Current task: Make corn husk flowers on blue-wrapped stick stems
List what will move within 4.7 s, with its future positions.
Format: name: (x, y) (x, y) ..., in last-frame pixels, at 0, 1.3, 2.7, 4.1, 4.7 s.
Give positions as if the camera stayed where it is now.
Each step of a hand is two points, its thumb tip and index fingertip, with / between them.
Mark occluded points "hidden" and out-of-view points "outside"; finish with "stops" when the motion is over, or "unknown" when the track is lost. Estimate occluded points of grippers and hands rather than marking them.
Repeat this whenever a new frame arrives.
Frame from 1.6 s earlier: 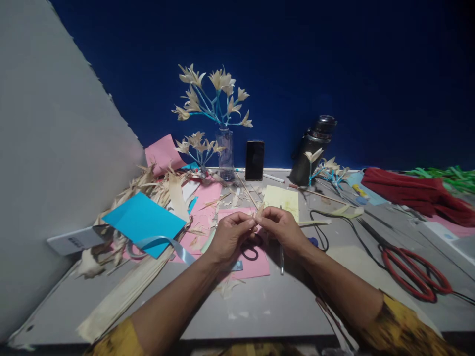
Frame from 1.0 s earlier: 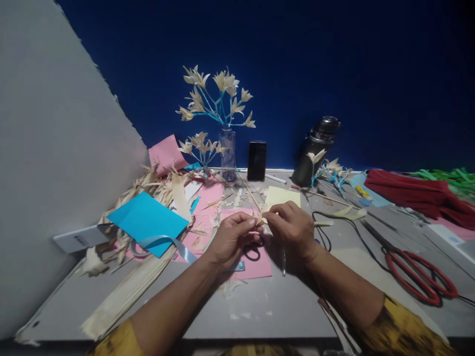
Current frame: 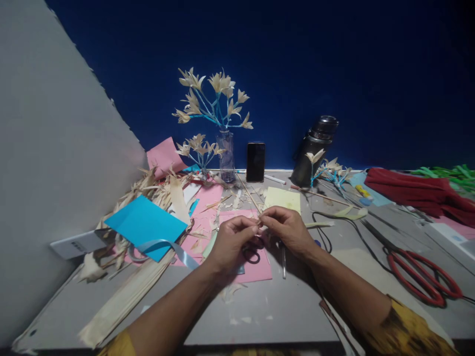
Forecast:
right hand: (260, 218)/(260, 221) (266, 219)/(266, 225) (278, 215)/(277, 217) (264, 222)/(263, 225) (261, 220)/(268, 227)

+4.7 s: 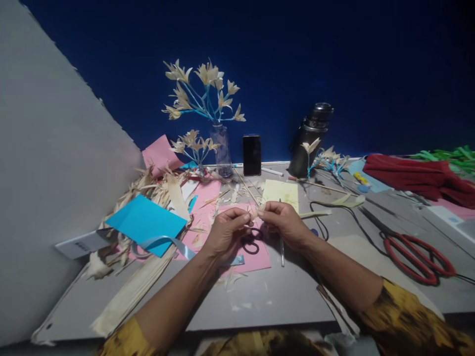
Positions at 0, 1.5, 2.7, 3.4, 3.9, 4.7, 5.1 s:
small corn husk flower: (254, 213) (236, 207) (247, 211) (247, 215) (248, 213) (249, 208) (247, 208)
left hand: (253, 216)/(248, 218) (237, 206)/(231, 210) (245, 212)/(237, 213) (246, 215)/(244, 213) (249, 218)/(246, 219) (249, 212)/(241, 216) (247, 210)/(239, 213)
right hand: (257, 213)/(265, 218) (257, 198)/(260, 202) (257, 206)/(259, 210) (247, 216)/(247, 212) (247, 218)/(250, 215) (246, 214)/(246, 206) (246, 211)/(249, 202)

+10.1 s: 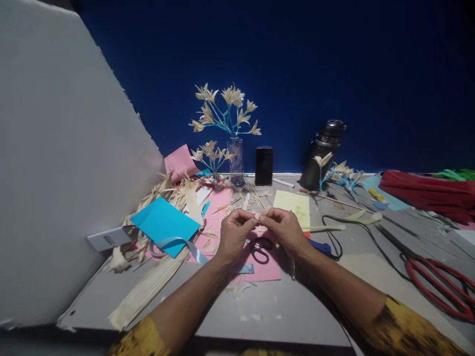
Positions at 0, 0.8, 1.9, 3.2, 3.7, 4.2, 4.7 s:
blue hot glue gun: (317, 244) (317, 244) (317, 244) (317, 214) (295, 219) (287, 222) (288, 224)
right hand: (259, 217)/(262, 224) (258, 217)/(260, 221) (265, 211)/(271, 219) (318, 223)/(315, 226) (298, 237)/(291, 237) (294, 237)/(280, 230) (294, 237)/(278, 221)

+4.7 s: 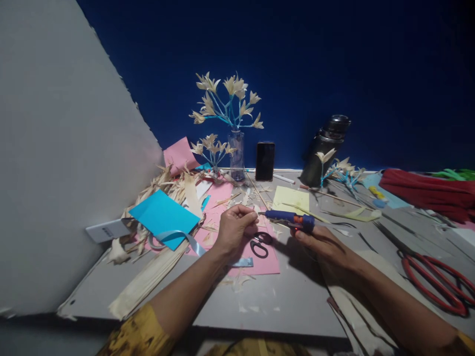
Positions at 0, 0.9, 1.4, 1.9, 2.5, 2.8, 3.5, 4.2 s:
small corn husk flower: (257, 214) (254, 211) (243, 202) (238, 202) (252, 211) (254, 212) (255, 213) (257, 215)
blue hot glue gun: (291, 219) (306, 220) (312, 236) stops
corn husk petal: (257, 207) (257, 207) (248, 207) (241, 207) (260, 208) (258, 215) stops
left hand: (260, 213)/(252, 214) (256, 210)/(248, 212) (243, 200)/(236, 201) (240, 199)/(235, 201) (253, 210)/(249, 211) (257, 213)/(250, 214) (259, 216)/(251, 217) (261, 217)/(252, 218)
right hand: (295, 232)/(279, 217) (307, 232)/(306, 230) unknown

